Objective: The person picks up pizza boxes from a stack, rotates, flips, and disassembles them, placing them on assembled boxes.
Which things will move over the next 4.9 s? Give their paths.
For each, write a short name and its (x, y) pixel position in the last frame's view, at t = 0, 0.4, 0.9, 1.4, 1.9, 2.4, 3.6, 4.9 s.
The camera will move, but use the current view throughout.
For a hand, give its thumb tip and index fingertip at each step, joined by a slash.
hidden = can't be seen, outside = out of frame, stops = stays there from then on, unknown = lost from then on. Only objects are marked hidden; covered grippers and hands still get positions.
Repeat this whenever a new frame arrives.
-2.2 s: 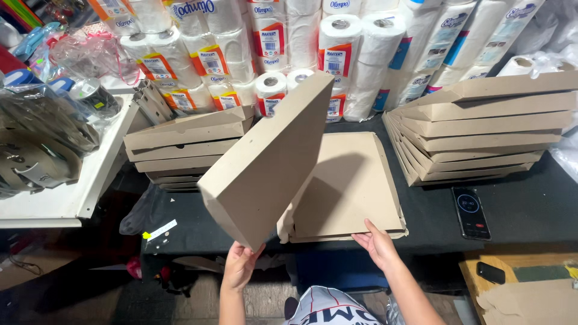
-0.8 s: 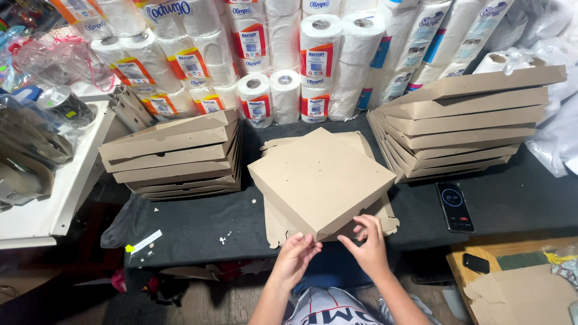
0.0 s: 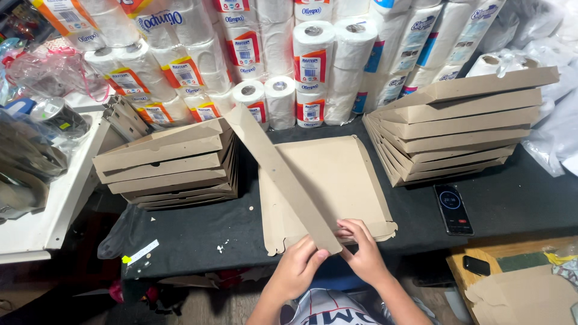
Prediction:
brown cardboard pizza box tray: (284, 182) (312, 199) (312, 203) (312, 201) (315, 202) (335, 201) (331, 194) (324, 197)
left hand: (325, 249)/(328, 251) (349, 264)/(337, 266) (344, 268)/(343, 268) (345, 259)/(339, 259) (343, 260)/(336, 259) (287, 250)/(283, 249) (332, 261)/(337, 259) (332, 250)/(332, 248)
right hand: (336, 244)/(338, 222) (376, 220)/(360, 207) (367, 234)/(372, 217) (362, 241)/(367, 221) (367, 236)/(365, 221) (394, 223)/(392, 212) (350, 245)/(375, 221) (362, 239)/(379, 215)

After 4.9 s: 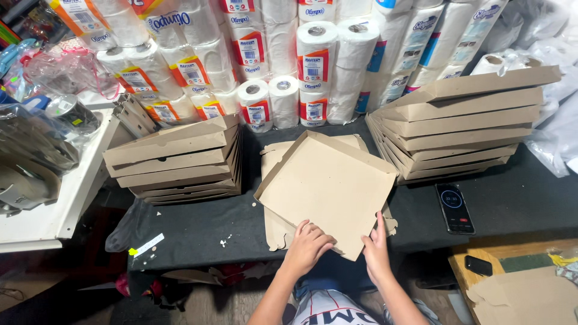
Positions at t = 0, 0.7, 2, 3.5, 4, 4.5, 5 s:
left hand: (333, 244)/(333, 243) (274, 249)/(287, 251) (327, 249)/(326, 251) (300, 252)/(304, 247) (328, 258)/(329, 256) (332, 257)/(335, 255) (341, 252)/(338, 252)
right hand: (363, 235)/(380, 212) (389, 220)/(388, 202) (354, 236)/(378, 214) (436, 207)/(427, 202) (366, 218)/(394, 208) (354, 238)/(375, 216) (355, 241)/(371, 216)

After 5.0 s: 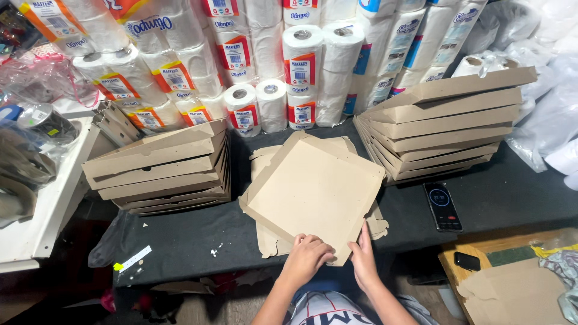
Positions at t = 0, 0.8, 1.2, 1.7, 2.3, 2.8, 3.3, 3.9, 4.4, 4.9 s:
brown cardboard pizza box tray: (313, 195) (327, 198) (327, 200) (323, 214) (325, 219) (329, 234) (311, 178) (311, 195) stops
left hand: (334, 255)/(330, 255) (264, 267)/(272, 252) (273, 255)/(273, 254) (241, 242)/(242, 244) (263, 233)/(232, 199) (263, 225)/(259, 217) (268, 215)/(253, 217) (271, 221)/(252, 210) (288, 221)/(273, 206) (287, 223)/(274, 207)
right hand: (347, 243)/(362, 217) (387, 214)/(387, 198) (387, 214)/(389, 194) (408, 211)/(396, 201) (373, 211)/(377, 198) (374, 212)/(374, 205) (372, 206)/(376, 195) (362, 219)/(365, 207) stops

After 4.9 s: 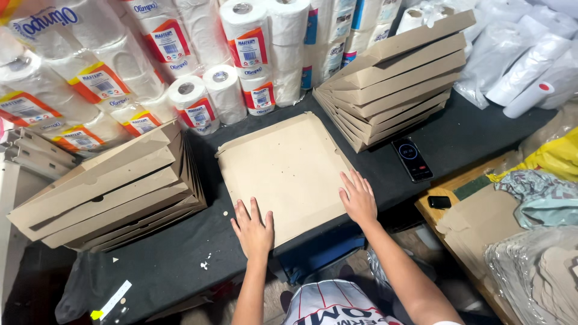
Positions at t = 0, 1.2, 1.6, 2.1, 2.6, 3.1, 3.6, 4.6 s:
brown cardboard pizza box tray: (397, 50) (401, 48) (401, 40) (408, 28) (389, 65) (279, 154) (273, 169) (280, 177)
left hand: (272, 211)/(253, 198) (378, 101)/(370, 80) (384, 56)/(378, 30) (393, 45)/(396, 15) (381, 130)/(385, 113) (303, 213)/(301, 208) (316, 218)/(317, 203) (324, 225)/(319, 222)
right hand: (339, 188)/(340, 172) (375, 133)/(377, 120) (381, 118)/(382, 107) (383, 129)/(383, 118) (365, 156)/(359, 145) (352, 186)/(345, 176) (335, 198)/(333, 190) (335, 219)/(331, 207)

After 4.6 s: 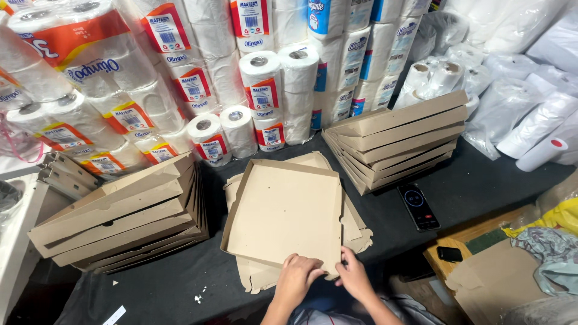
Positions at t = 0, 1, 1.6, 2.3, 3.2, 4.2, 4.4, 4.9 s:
brown cardboard pizza box tray: (285, 215) (291, 225) (283, 224) (307, 220) stops
left hand: (324, 271)/(320, 267) (304, 289)/(303, 290) (315, 279)/(307, 279) (282, 294)/(283, 292) (290, 281)/(289, 279) (274, 288)/(281, 282) (282, 290)/(282, 288) (278, 279)/(277, 280)
right hand: (338, 264)/(335, 251) (351, 221)/(362, 205) (340, 259)/(339, 231) (382, 210)/(378, 210) (307, 296)/(301, 292) (368, 224)/(365, 224) (356, 229)/(354, 224) (312, 290)/(309, 279)

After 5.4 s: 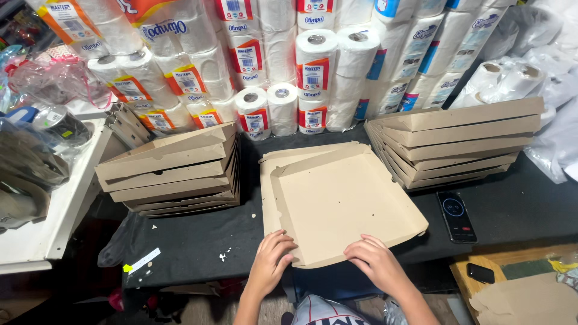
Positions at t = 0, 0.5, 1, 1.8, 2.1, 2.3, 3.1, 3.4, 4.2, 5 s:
brown cardboard pizza box tray: (343, 205) (330, 228) (352, 216) (323, 202) stops
left hand: (292, 255)/(296, 249) (266, 234)/(244, 212) (284, 260)/(280, 243) (280, 235)/(268, 244) (281, 232)/(260, 223) (281, 232)/(256, 217) (286, 239)/(281, 223) (286, 239)/(281, 222) (286, 238)/(280, 221) (291, 237)/(291, 224)
right hand: (348, 259)/(348, 261) (400, 264)/(399, 264) (448, 219)/(456, 209) (378, 229)/(379, 217) (377, 224)/(378, 213) stops

